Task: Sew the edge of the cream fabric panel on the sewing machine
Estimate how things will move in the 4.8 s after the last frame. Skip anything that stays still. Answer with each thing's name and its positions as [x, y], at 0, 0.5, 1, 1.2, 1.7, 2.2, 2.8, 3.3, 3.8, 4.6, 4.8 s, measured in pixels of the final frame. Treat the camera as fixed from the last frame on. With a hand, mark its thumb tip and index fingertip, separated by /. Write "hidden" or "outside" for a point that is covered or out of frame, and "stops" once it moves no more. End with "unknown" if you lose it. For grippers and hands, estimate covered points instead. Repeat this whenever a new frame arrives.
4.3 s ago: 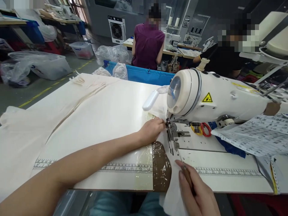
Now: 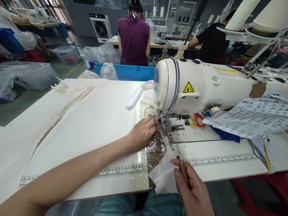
cream fabric panel: [166, 168] [162, 162] [160, 157] [158, 156] [149, 159] [159, 145] [157, 144] stops
wooden-handled awl: [182, 168] [176, 156] [174, 152] [172, 153] [154, 159] [170, 144] [168, 142] [168, 140] [168, 140] [167, 140] [167, 138]
left hand: [154, 129]/[160, 127] [154, 129]/[160, 128] [154, 132]/[159, 127] [155, 132]/[159, 127] [159, 127]/[157, 130] [154, 122]/[157, 125] [158, 124]/[159, 126] [158, 123]/[159, 126] [158, 123]/[159, 127] [155, 122]/[157, 124] [155, 122]/[157, 125]
right hand: [174, 169]/[171, 159] [171, 156]/[167, 152] [170, 151]/[165, 147] [168, 155]/[163, 148] [154, 163]/[145, 155] [172, 148]/[168, 140] [172, 146]/[168, 138] [171, 144]/[167, 137] [172, 144]/[167, 137] [170, 143]/[166, 137] [170, 142]/[166, 135]

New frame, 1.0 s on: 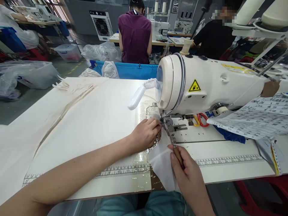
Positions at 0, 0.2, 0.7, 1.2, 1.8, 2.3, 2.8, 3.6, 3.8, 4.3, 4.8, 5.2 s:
cream fabric panel: [162, 157] [160, 157] [151, 160] [161, 146] [159, 144] [159, 143] [158, 143] [158, 143] [158, 143] [161, 159] [165, 165] [166, 164]
wooden-handled awl: [177, 153] [175, 154] [157, 161] [172, 144] [171, 142] [171, 141] [171, 140] [169, 140] [169, 138] [175, 175] [182, 181] [181, 174]
left hand: [156, 131]/[161, 127] [157, 132]/[161, 126] [161, 127]/[159, 130] [156, 122]/[159, 125] [160, 123]/[161, 126] [160, 123]/[161, 126] [160, 122]/[161, 126] [157, 122]/[159, 124] [157, 122]/[159, 125] [157, 130]/[163, 130] [157, 136]/[165, 131] [159, 138]/[166, 129]
right hand: [172, 152]/[167, 147] [170, 156]/[166, 148] [156, 164]/[148, 157] [175, 148]/[171, 140] [175, 147]/[170, 138] [174, 145]/[170, 138] [174, 144]/[169, 137] [173, 143]/[169, 137] [172, 142]/[169, 135] [177, 179]/[172, 166] [184, 189]/[178, 174] [186, 181]/[178, 167]

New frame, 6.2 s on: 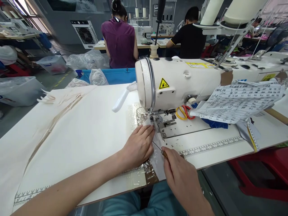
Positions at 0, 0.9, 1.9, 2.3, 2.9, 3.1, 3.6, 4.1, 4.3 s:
cream fabric panel: [157, 153] [152, 149] [144, 121] [142, 117] [141, 113] [141, 112] [141, 112] [140, 110] [139, 109]
wooden-handled awl: [163, 154] [161, 152] [185, 157] [186, 155] [188, 156] [176, 156] [156, 147] [154, 143] [153, 142]
left hand: [152, 142]/[156, 131] [152, 139]/[154, 130] [154, 141]/[155, 131] [154, 143]/[155, 132] [154, 139]/[154, 129] [153, 135]/[152, 127] [150, 134]/[151, 130] [148, 132]/[151, 125] [146, 130]/[150, 125]
right hand: [168, 157]/[161, 150] [164, 156]/[159, 148] [179, 157]/[178, 150] [180, 158]/[180, 150] [182, 156]/[185, 145] [170, 154]/[170, 146] [152, 145]/[150, 138] [152, 142]/[150, 134] [152, 143]/[150, 135]

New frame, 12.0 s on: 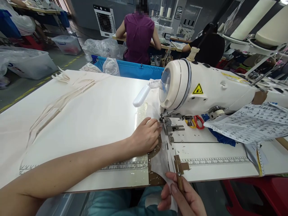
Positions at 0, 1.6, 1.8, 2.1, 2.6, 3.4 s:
wooden-handled awl: hidden hidden hidden [174, 147] [168, 140] [168, 138]
cream fabric panel: [163, 163] [169, 174] [166, 163] [163, 149] [161, 145] [162, 145]
left hand: [159, 136]/[162, 128] [160, 125]/[159, 127] [160, 123]/[159, 126] stops

